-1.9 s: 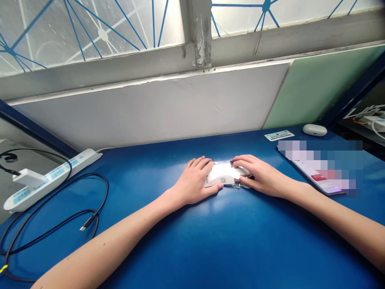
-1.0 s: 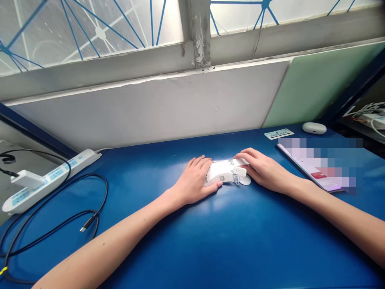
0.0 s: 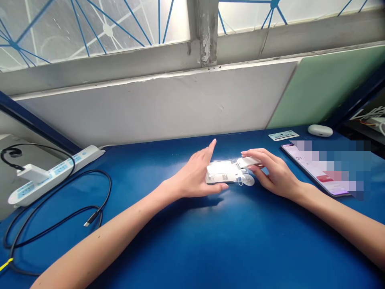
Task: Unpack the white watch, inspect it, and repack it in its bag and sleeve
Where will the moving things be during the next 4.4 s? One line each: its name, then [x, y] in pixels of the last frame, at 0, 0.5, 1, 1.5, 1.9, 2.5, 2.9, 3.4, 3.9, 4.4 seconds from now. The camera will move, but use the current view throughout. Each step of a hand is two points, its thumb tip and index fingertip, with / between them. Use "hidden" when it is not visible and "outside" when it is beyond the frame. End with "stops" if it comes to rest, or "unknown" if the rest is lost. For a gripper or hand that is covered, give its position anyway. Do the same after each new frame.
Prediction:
white wristwatch: [248, 161] [252, 172] [246, 149] [222, 148] [220, 150] stops
clear plastic bag with white card and round tag: [222, 173] [208, 167] stops
left hand: [227, 189]/[218, 141] [237, 189]/[243, 169] [244, 180]/[247, 185] [242, 165]/[252, 175] [235, 161]/[243, 176] [228, 162]/[239, 176] [229, 162]/[243, 173] stops
right hand: [250, 168]/[242, 155] [252, 181]/[253, 160] [233, 153]/[236, 139] [221, 127]/[204, 145] [215, 142]/[203, 149] [219, 137]/[205, 140] [221, 133]/[205, 140] stops

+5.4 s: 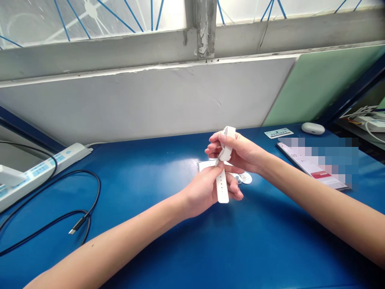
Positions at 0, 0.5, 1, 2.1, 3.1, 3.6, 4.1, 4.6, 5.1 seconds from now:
white wristwatch: [225, 151] [223, 149] [224, 152] [226, 141] [219, 147] [221, 152] [220, 152] [228, 157] [239, 165]
left hand: [227, 159]/[242, 174] [229, 160]/[239, 171] [239, 170]/[248, 179] [222, 156]/[233, 149] [231, 160]/[237, 163] [236, 162]/[244, 175] [235, 162]/[240, 176] [241, 165]/[244, 182] [242, 179]/[249, 182]
right hand: [218, 133]/[211, 138] [214, 136]/[206, 135] [212, 142]/[202, 141] [221, 125]/[221, 132] [214, 134]/[208, 132] [216, 130]/[200, 143] [217, 129]/[200, 140] [225, 144]/[215, 146] [259, 172]/[247, 151]

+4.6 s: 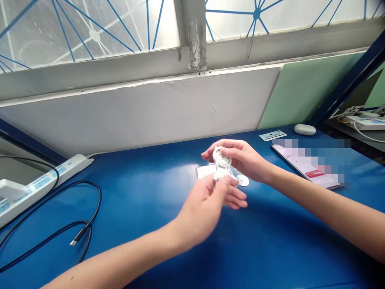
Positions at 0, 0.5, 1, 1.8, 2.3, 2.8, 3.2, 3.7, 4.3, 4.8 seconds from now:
white wristwatch: [222, 161] [233, 169] [233, 171] [235, 164] [236, 167] [234, 169] [234, 172] [232, 173] [228, 171] hidden
clear plastic bag with white card and round tag: [206, 172] [206, 172] [206, 172] [220, 174] [221, 173] [222, 175] [221, 175] [220, 175] [221, 175] [224, 175]
left hand: [233, 169]/[239, 184] [236, 182]/[243, 185] [220, 178]/[232, 173] [224, 187]/[219, 163] [221, 182]/[221, 167] [224, 185]/[223, 169] [223, 185]/[224, 169] [224, 186]/[223, 170] [224, 187]/[224, 171] [221, 185]/[224, 168]
right hand: [219, 149]/[210, 152] [252, 175]/[239, 155] [243, 180]/[234, 168] [248, 164]/[237, 159] [248, 169]/[237, 165] [242, 176]/[231, 170] [245, 174]/[235, 173] [243, 177]/[236, 180] [241, 178]/[232, 154] [244, 167]/[238, 154]

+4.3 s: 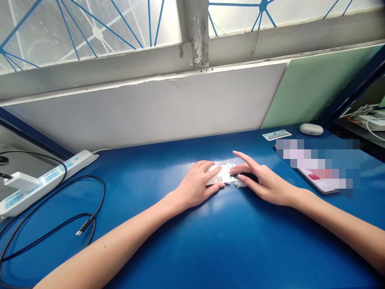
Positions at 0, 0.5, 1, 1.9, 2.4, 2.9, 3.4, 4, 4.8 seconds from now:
right hand: [241, 177]/[233, 153] [245, 167]/[239, 153] [242, 174]/[233, 163] [238, 185]/[226, 171] [238, 186]/[224, 170] [239, 186]/[220, 173] [240, 182]/[222, 177] [237, 189]/[223, 187] [235, 182]/[227, 178]

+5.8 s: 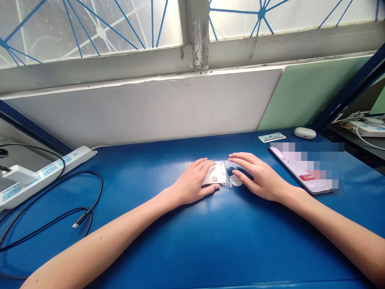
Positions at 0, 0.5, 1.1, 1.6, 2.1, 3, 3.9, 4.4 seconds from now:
white wristwatch: hidden hidden hidden [226, 172] [218, 172] [218, 174] [221, 169] [220, 169]
clear plastic bag with white card and round tag: [217, 174] [219, 174] [222, 176] [225, 174] [219, 175] [219, 176] [221, 170] [220, 171]
left hand: [218, 188]/[217, 168] [218, 187]/[219, 158] [212, 191]/[220, 161] [216, 190]/[219, 154] [220, 194]/[212, 159] [204, 167]/[208, 164] [205, 170]/[209, 171] [208, 173]/[210, 163]
right hand: [236, 173]/[228, 162] [240, 172]/[226, 163] [241, 171]/[234, 172] [237, 159]/[233, 164] [224, 159]/[218, 158] [226, 188]/[220, 162] [228, 181]/[222, 159] [229, 182]/[221, 159]

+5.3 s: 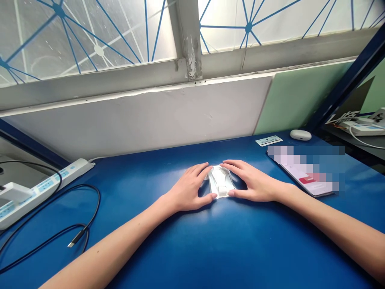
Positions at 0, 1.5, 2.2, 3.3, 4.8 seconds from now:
left hand: [215, 196]/[213, 167] [216, 195]/[213, 168] [211, 190]/[210, 165] [212, 188]/[212, 172] [211, 195]/[209, 172]
right hand: [230, 194]/[220, 166] [228, 194]/[220, 167] [229, 179]/[221, 165] [226, 194]/[218, 169] [233, 191]/[221, 171]

